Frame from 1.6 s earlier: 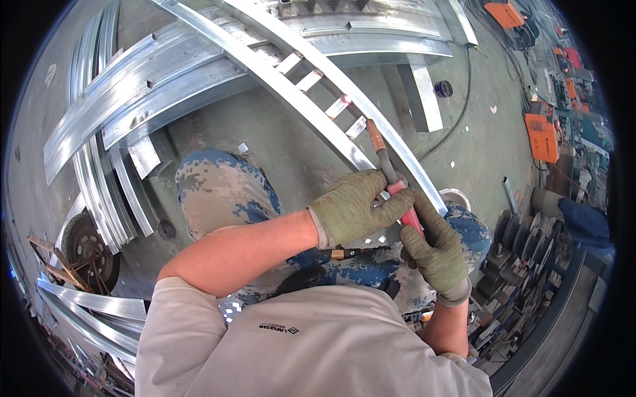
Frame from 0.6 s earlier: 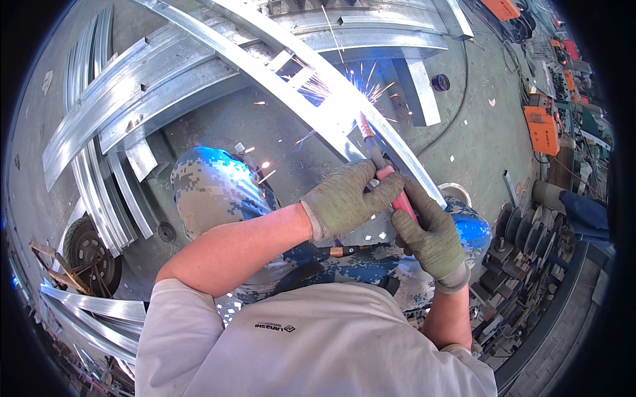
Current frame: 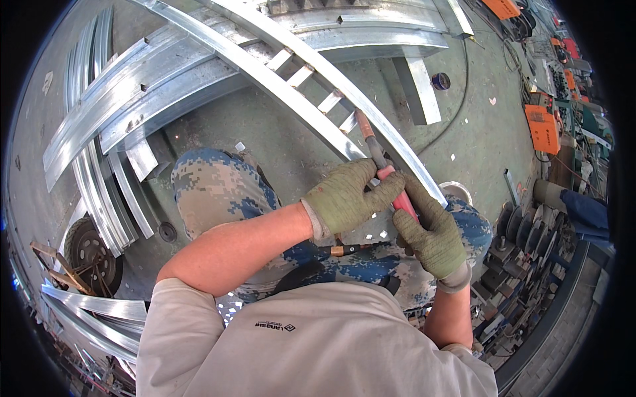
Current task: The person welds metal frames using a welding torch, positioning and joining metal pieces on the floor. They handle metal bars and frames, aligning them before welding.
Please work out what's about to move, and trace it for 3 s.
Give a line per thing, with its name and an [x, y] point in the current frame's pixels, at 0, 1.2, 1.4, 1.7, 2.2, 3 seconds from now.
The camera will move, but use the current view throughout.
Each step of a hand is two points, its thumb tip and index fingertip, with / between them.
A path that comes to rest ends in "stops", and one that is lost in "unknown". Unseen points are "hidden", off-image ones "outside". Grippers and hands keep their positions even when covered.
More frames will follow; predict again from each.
left hand: [397, 184]/[378, 185] [396, 188]/[381, 183] [397, 187]/[381, 183] [397, 188]/[382, 186] [399, 190]/[380, 185] [401, 189]/[390, 179]

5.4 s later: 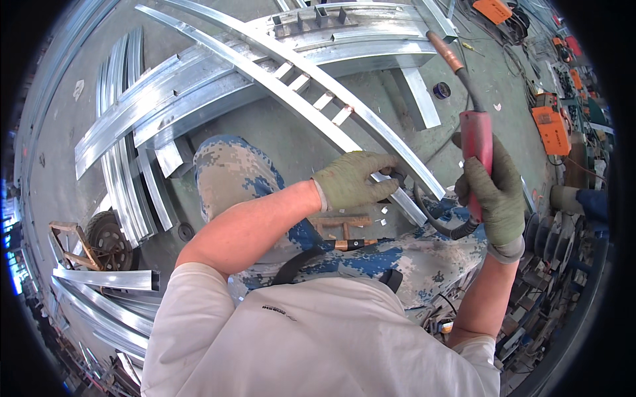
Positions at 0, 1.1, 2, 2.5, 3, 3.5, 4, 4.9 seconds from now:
red-handled welding torch: [476, 123] [380, 153] [468, 124] [566, 152] [564, 95] [407, 48] [345, 69] [342, 74]
ladder-like metal frame with four rungs: [299, 83] [299, 83] [301, 83] [301, 85] [300, 82] [303, 88] [305, 99] [305, 99]
left hand: [394, 183]/[398, 163] [390, 157]/[392, 155] [394, 175]/[393, 159] [385, 194]/[392, 171] [381, 196]/[390, 176] [386, 219]/[402, 198] [393, 220]/[400, 209] [394, 224]/[400, 215]
right hand: [464, 160]/[463, 136] [388, 183]/[392, 149] [459, 152]/[464, 127] [556, 162]/[554, 145] [561, 109]/[551, 86] [406, 56]/[400, 58] [350, 77]/[347, 82] [348, 85]/[346, 86]

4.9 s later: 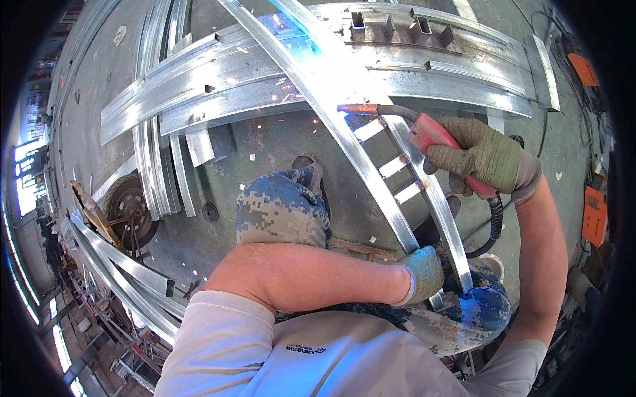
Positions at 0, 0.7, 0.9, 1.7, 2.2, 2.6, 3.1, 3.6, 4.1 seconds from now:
red-handled welding torch: [425, 131] [427, 133] [427, 133] [428, 137] [428, 135] [429, 138] [432, 136] [432, 135] [445, 150]
right hand: [429, 158]/[424, 144] [430, 161]/[426, 147] [429, 162]/[425, 149] [432, 164]/[426, 150] [431, 161]/[427, 144] [432, 165]/[429, 148] [433, 162]/[430, 147] [433, 164]/[430, 146] [446, 176]/[441, 158]

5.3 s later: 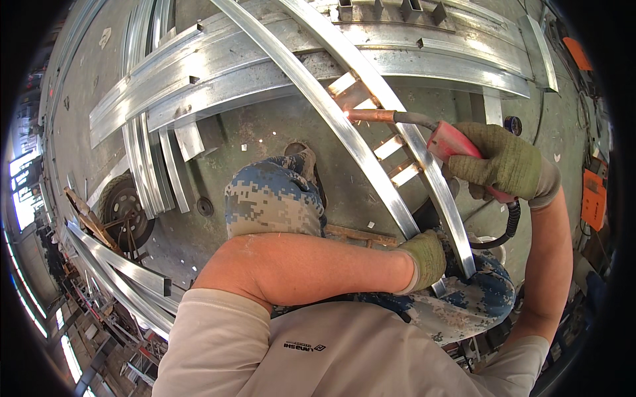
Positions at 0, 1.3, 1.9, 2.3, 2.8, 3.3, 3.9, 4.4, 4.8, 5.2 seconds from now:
red-handled welding torch: [444, 139] [445, 145] [444, 141] [446, 147] [446, 148] [448, 150] [465, 178] [459, 180] stops
right hand: [448, 165]/[442, 154] [449, 175]/[444, 153] [447, 168]/[444, 157] [449, 172]/[445, 160] [449, 175]/[446, 158] [450, 174]/[446, 158] [466, 203]/[462, 184] [462, 206]/[458, 183] stops

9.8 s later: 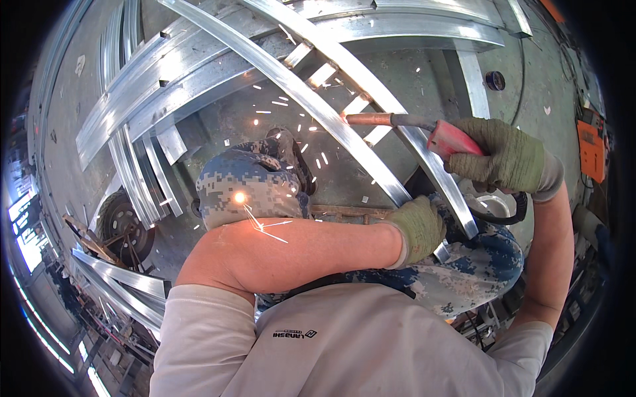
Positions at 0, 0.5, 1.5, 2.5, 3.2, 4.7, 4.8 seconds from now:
red-handled welding torch: [444, 139] [455, 153] [454, 154] [453, 155] [454, 157] [457, 163] [457, 163]
left hand: [418, 242]/[427, 228] [422, 247]/[439, 232] [421, 245]/[433, 232] stops
right hand: [451, 164]/[444, 147] [460, 178]/[454, 160] [459, 181]/[453, 163] [457, 181]/[452, 162] [459, 183]/[451, 162] [460, 189]/[453, 168] [461, 188]/[454, 169]

